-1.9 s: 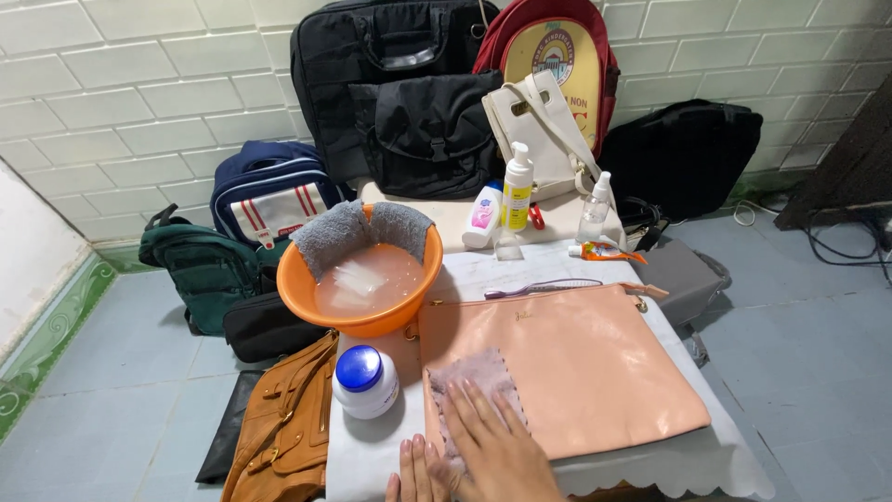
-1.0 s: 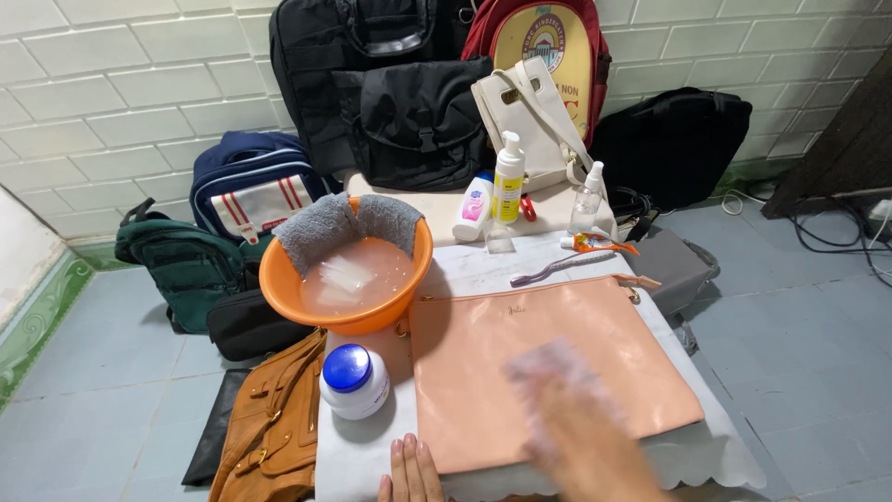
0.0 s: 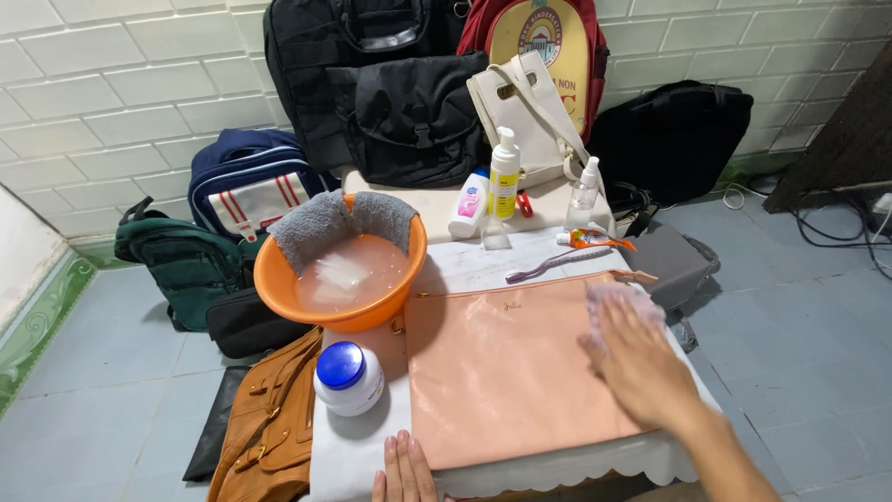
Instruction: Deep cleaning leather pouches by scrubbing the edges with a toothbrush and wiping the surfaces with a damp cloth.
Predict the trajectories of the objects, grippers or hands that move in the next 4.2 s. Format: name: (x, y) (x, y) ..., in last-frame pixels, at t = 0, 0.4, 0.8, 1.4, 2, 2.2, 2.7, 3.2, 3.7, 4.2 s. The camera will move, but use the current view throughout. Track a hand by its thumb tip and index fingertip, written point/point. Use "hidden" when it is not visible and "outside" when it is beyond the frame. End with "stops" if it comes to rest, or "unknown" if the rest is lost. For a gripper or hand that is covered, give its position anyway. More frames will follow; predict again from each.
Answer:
light purple cloth: (623, 318) (597, 398) (610, 291) (643, 347) (655, 359) (620, 383) (666, 392) (697, 394) (465, 430) (644, 316)
left hand: (448, 483)/(413, 440) (416, 450)/(417, 448) (451, 492)/(416, 443) (438, 481)/(416, 444) (428, 494)/(415, 443) outside/(420, 438) outside/(418, 440) outside/(423, 442) (432, 490)/(424, 451) outside/(421, 444)
right hand: (586, 336)/(601, 298) (546, 466)/(566, 403) (554, 307)/(587, 275) (612, 371)/(622, 332) (608, 387)/(630, 349) (564, 427)/(580, 367) (610, 420)/(644, 377) (657, 411)/(669, 382) outside/(431, 451) (611, 342)/(627, 299)

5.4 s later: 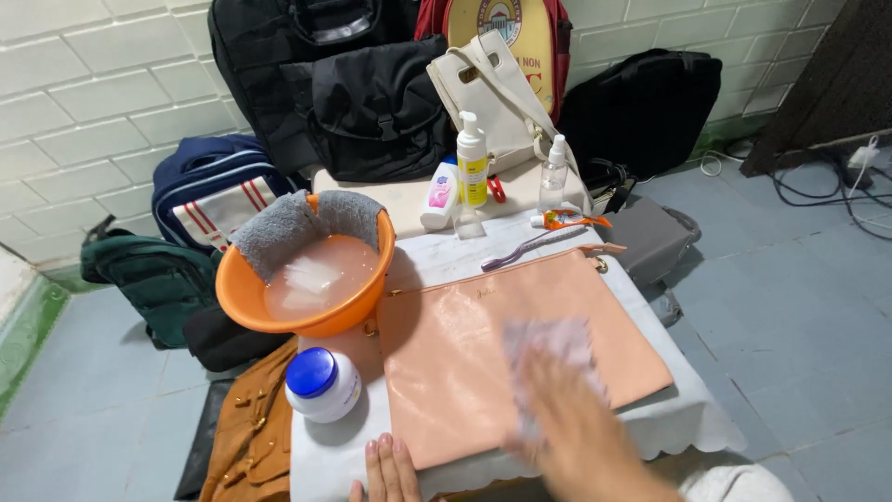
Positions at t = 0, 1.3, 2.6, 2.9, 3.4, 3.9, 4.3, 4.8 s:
light purple cloth: (552, 365) (473, 398) (448, 382) (486, 296) (412, 347) (434, 423) (505, 363) (457, 333)
left hand: (427, 470)/(400, 443) (429, 480)/(397, 438) (428, 480)/(404, 440) (429, 482)/(405, 439) (430, 476)/(408, 438) (422, 448)/(394, 450) (447, 476)/(415, 439) (418, 443)/(418, 438)
right hand: (507, 439)/(516, 372) (447, 482)/(452, 407) (424, 459)/(421, 385) (435, 334)/(461, 281) (379, 386)/(390, 339) (433, 487)/(404, 454) (487, 391)/(479, 353) (450, 392)/(424, 337)

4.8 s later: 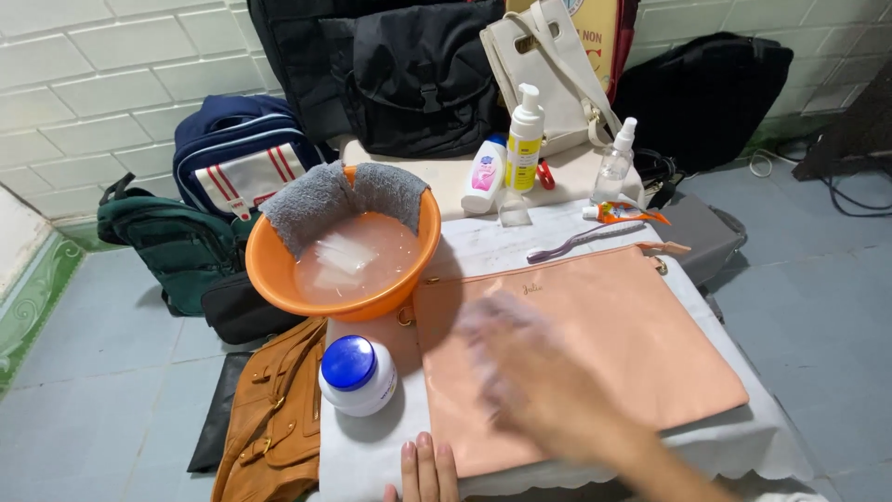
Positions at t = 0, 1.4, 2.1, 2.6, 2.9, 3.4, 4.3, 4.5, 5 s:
light purple cloth: (507, 340) (639, 404) (674, 400) (499, 419) (658, 384) (500, 404) (626, 308) (586, 289) (590, 367)
left hand: (443, 449)/(446, 445) (447, 433)/(447, 451) (434, 432)/(437, 437) (442, 451)/(436, 444) (435, 446)/(435, 443) (427, 445)/(429, 449) (461, 492)/(436, 442) stops
right hand: (495, 405)/(472, 344) (598, 483)/(619, 401) (628, 467)/(650, 401) (483, 459)/(474, 426) (620, 417)/(609, 354) (486, 485)/(470, 414) (603, 357)/(598, 290) (536, 311)/(553, 270) (579, 412)/(552, 343)

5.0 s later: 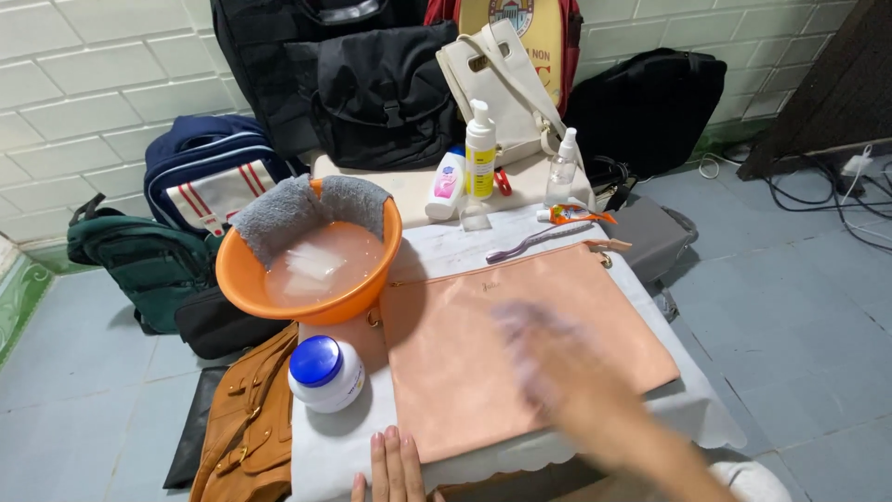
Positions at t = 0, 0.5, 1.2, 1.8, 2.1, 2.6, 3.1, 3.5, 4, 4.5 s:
light purple cloth: (541, 349) (423, 378) (558, 398) (583, 395) (642, 317) (604, 284) (601, 388) (621, 372) (437, 428) (419, 416)
left hand: (432, 478)/(406, 438) (410, 460)/(400, 449) (403, 445)/(405, 439) (407, 437)/(404, 446) (404, 444)/(405, 439) (410, 444)/(406, 440) (406, 444)/(409, 437) (427, 476)/(403, 435) (409, 471)/(399, 457) (436, 468)/(408, 453)
right hand: (534, 391)/(505, 329) (389, 455)/(390, 388) (517, 489)/(534, 404) (551, 471)/(564, 406) (601, 357)/(629, 307) (578, 322)/(590, 282) (532, 455)/(568, 386) (608, 412)/(609, 362) (427, 483)/(414, 454) (406, 494)/(395, 435)

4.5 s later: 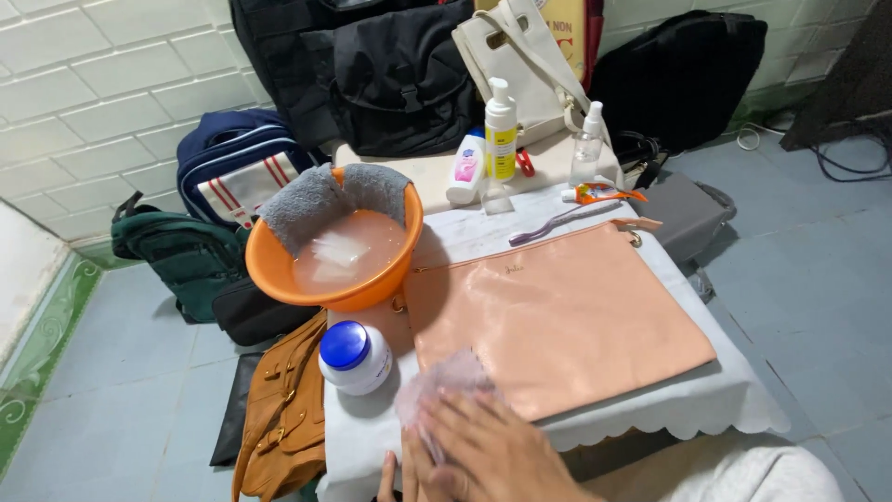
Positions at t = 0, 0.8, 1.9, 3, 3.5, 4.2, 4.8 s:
light purple cloth: (446, 395) (481, 285) (621, 283) (477, 307) (663, 343) (648, 316) (451, 339)
left hand: (463, 445)/(435, 431) (477, 463)/(433, 418) (472, 462)/(434, 417) (478, 466)/(429, 425) (464, 463)/(430, 417) (469, 455)/(429, 413) (469, 462)/(427, 424)
right hand: (435, 469)/(422, 413) (459, 327)/(459, 312) (598, 320)/(610, 270) (441, 349)/(446, 290) (645, 379)/(644, 329) (613, 352)/(628, 302) (414, 390)/(421, 336)

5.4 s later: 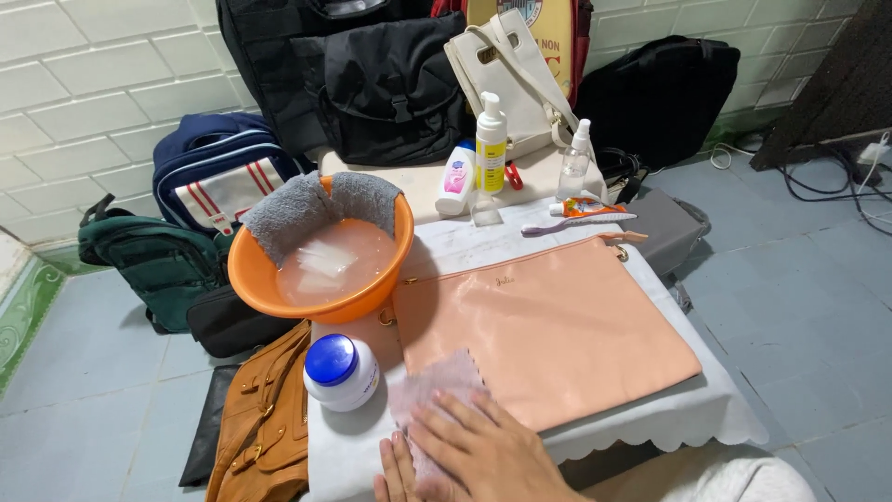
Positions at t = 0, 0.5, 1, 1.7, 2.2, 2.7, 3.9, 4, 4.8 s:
light purple cloth: (440, 404) (444, 352) (422, 335) (469, 410) (474, 337) (543, 271) (505, 354) (506, 288) (585, 259)
left hand: (428, 464)/(406, 445) (454, 479)/(414, 441) (434, 478)/(414, 445) (457, 462)/(412, 420) (475, 460)/(434, 411) (467, 435)/(435, 403) (462, 443)/(441, 408) stops
right hand: (423, 478)/(411, 422) (413, 406)/(413, 352) (373, 385)/(403, 351) (469, 490)/(450, 428) (457, 395)/(446, 338) (518, 299)/(524, 262) (492, 398)/(472, 326) (485, 322)/(486, 277) (538, 290)/(559, 242)

